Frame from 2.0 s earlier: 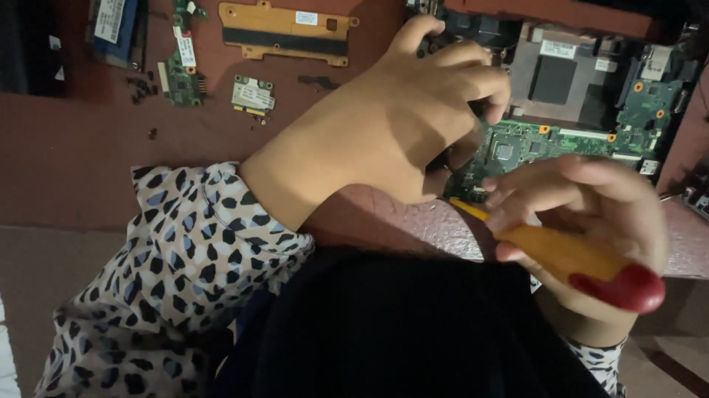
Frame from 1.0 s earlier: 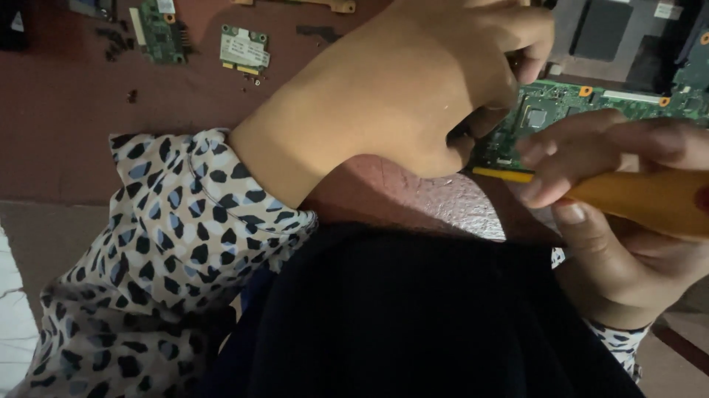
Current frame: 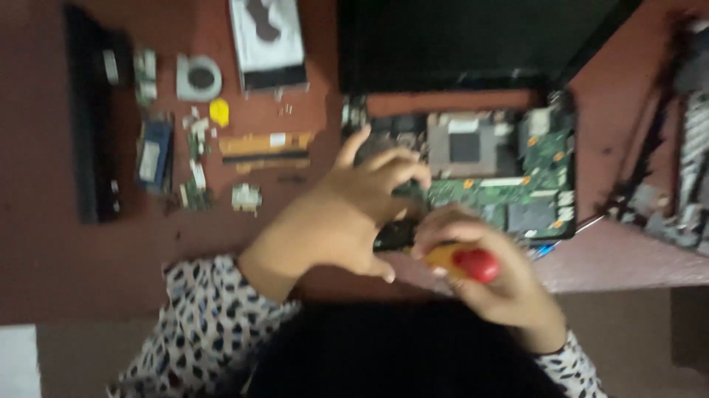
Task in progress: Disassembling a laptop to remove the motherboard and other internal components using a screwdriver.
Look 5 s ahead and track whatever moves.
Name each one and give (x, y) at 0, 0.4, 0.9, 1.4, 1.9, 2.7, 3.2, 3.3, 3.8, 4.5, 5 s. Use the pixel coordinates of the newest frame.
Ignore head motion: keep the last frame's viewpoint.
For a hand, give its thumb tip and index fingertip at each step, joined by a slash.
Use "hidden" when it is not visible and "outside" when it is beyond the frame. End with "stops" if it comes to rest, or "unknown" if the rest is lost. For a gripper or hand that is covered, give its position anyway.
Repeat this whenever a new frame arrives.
yellow screwdriver with red cap: (449, 260) (453, 245) (464, 194) (489, 193) (482, 202) (498, 199) (533, 189) (574, 183) (598, 180) (604, 175) (609, 180)
left hand: (393, 270)/(416, 226) (400, 262)/(417, 225) (412, 237)/(428, 188) (407, 244)/(424, 201) (417, 234)/(410, 204) (422, 227)/(402, 203) (425, 203)/(414, 188) (398, 182)/(387, 177) (282, 184)/(286, 181) (285, 190)/(295, 187) (285, 189)/(295, 184)
right hand: (450, 277)/(437, 233) (444, 258)/(424, 245) (454, 213)/(440, 192) (451, 210)/(468, 188) (460, 221)/(460, 205) (477, 212)/(472, 182) (507, 200)/(519, 171) (536, 190)/(566, 160) (553, 187)/(605, 155) (559, 179)/(611, 154) (561, 186)/(640, 154)

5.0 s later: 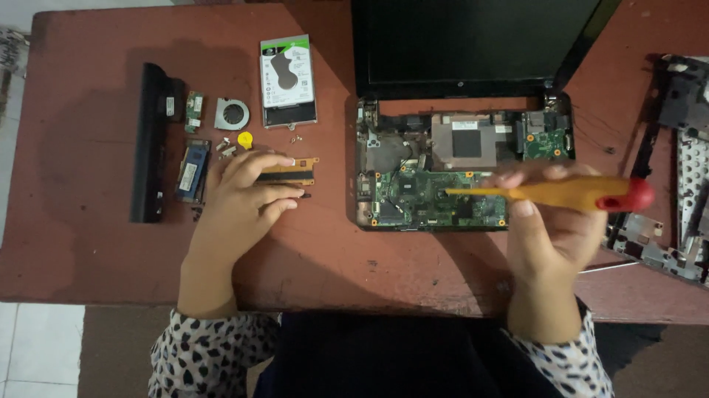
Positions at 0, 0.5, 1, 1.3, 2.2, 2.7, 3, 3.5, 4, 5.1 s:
yellow screwdriver with red cap: (552, 192) (523, 207) (514, 206) (511, 208) (524, 209) (509, 212) (507, 210) (511, 208) stops
left hand: (290, 199)/(300, 196) (404, 231)/(400, 219) (414, 230)/(413, 222) (415, 228)/(412, 229) (413, 226)/(409, 225) (399, 226)/(409, 220) (399, 226)/(405, 213) (411, 223)/(404, 220) (397, 222)/(397, 230) (270, 207)/(273, 234)
right hand: (517, 200)/(568, 169) (508, 212)/(538, 188) (500, 210)/(525, 191) (500, 211)/(525, 193) (510, 210)/(545, 191) (495, 216)/(527, 191) (493, 215)/(522, 191) (497, 213)/(527, 190) (502, 209)/(528, 192) (501, 213)/(529, 199)

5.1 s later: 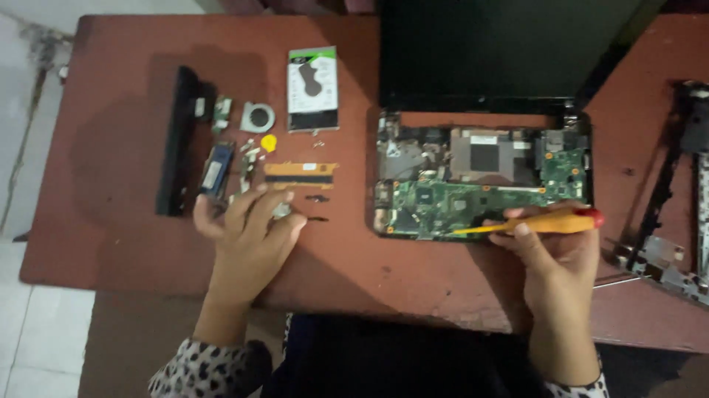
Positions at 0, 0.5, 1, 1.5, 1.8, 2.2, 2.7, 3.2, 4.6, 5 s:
yellow screwdriver with red cap: (532, 224) (532, 230) (533, 230) (611, 246) outside outside outside outside (693, 261) outside
left hand: (290, 209)/(291, 235) (353, 279)/(313, 233) (353, 273)/(322, 225) (413, 267)/(384, 198) (431, 200)/(426, 161) (399, 168)/(412, 166) (391, 175)/(402, 174) (449, 247)/(397, 185) (435, 256)/(400, 191) (437, 258)/(401, 188)
right hand: (518, 227)/(547, 215) (524, 233)/(547, 217) (526, 231)/(559, 214) (593, 239)/(634, 234) outside outside outside outside (656, 253)/(674, 253) (688, 123)/(695, 119)

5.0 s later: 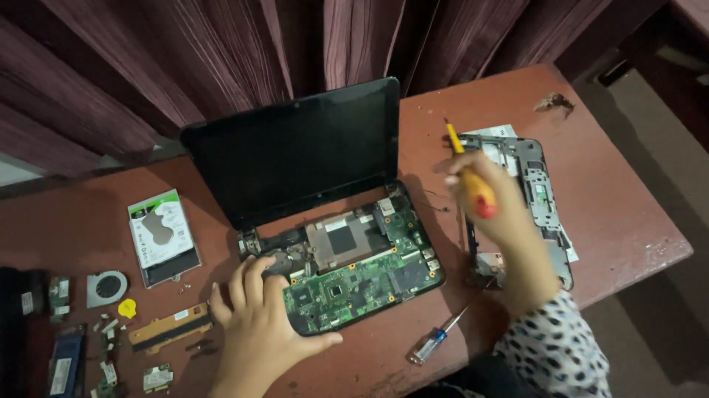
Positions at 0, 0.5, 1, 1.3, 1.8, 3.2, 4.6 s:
yellow screwdriver with red cap: (469, 175) (432, 193) (433, 196) (434, 197) (431, 200) (470, 235) (372, 192)
left hand: (339, 342)/(281, 293) (314, 299)/(280, 296) (308, 292)/(279, 295) (307, 291)/(275, 295) (306, 292)/(277, 298) (333, 343)/(276, 288) (332, 338)/(279, 284)
right hand: (447, 181)/(450, 177) (415, 208)/(428, 197) (418, 213)/(430, 200) (419, 213)/(432, 202) (419, 214)/(428, 204) (490, 244)/(465, 234) (393, 308)/(397, 298)

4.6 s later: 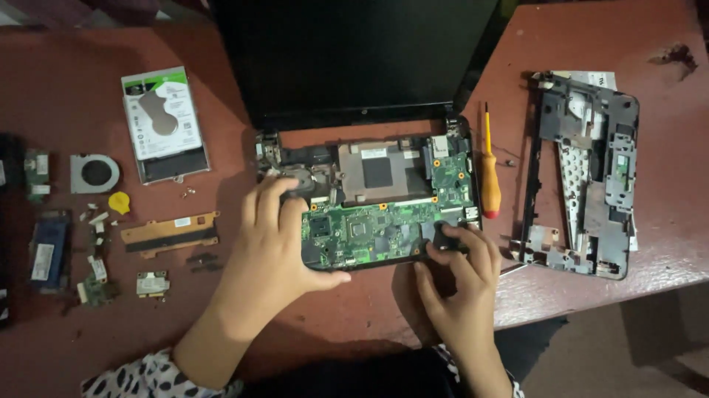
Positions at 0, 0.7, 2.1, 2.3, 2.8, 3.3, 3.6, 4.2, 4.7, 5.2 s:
left hand: (347, 281)/(299, 212) (344, 284)/(301, 208) (351, 287)/(304, 212) (353, 293)/(305, 213) (343, 282)/(308, 215) (339, 280)/(307, 217) (338, 283)/(303, 215) (339, 279)/(305, 217) (333, 272)/(300, 213) (332, 269)/(297, 213)
right hand: (422, 264)/(429, 254) (421, 271)/(432, 249) (429, 169)/(459, 137) (430, 168)/(457, 138) (428, 169)/(458, 136) (472, 148)/(461, 136) (477, 151)/(470, 129) (477, 151)/(473, 135) stops

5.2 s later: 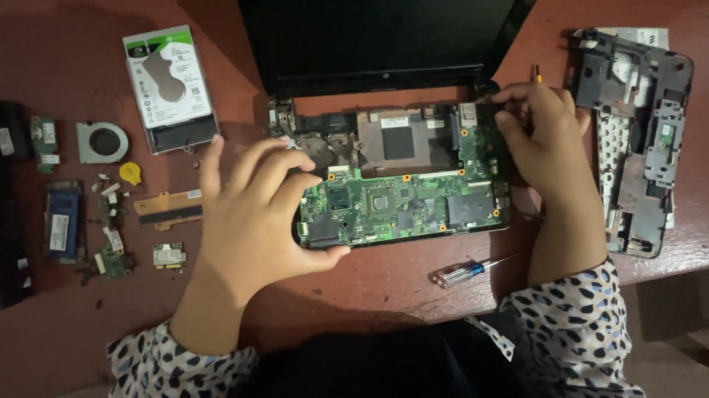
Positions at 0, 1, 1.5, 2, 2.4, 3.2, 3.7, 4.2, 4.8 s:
green laptop motherboard: (411, 200) (412, 203) (415, 204) (414, 201) (411, 205) (418, 209) (417, 211) (419, 212) (413, 208)
left hand: (347, 242)/(311, 184) (349, 250)/(309, 191) (349, 252)/(317, 191) (345, 248)/(314, 187) (352, 269)/(313, 192) (356, 268)/(321, 202) (368, 272)/(322, 207) (372, 273)/(323, 200) (358, 262)/(319, 192)
right hand: (504, 119)/(496, 102) (504, 119)/(495, 103) (505, 116)/(496, 103) (511, 113)/(496, 106) (515, 109)/(494, 95) (504, 116)/(494, 99) stops

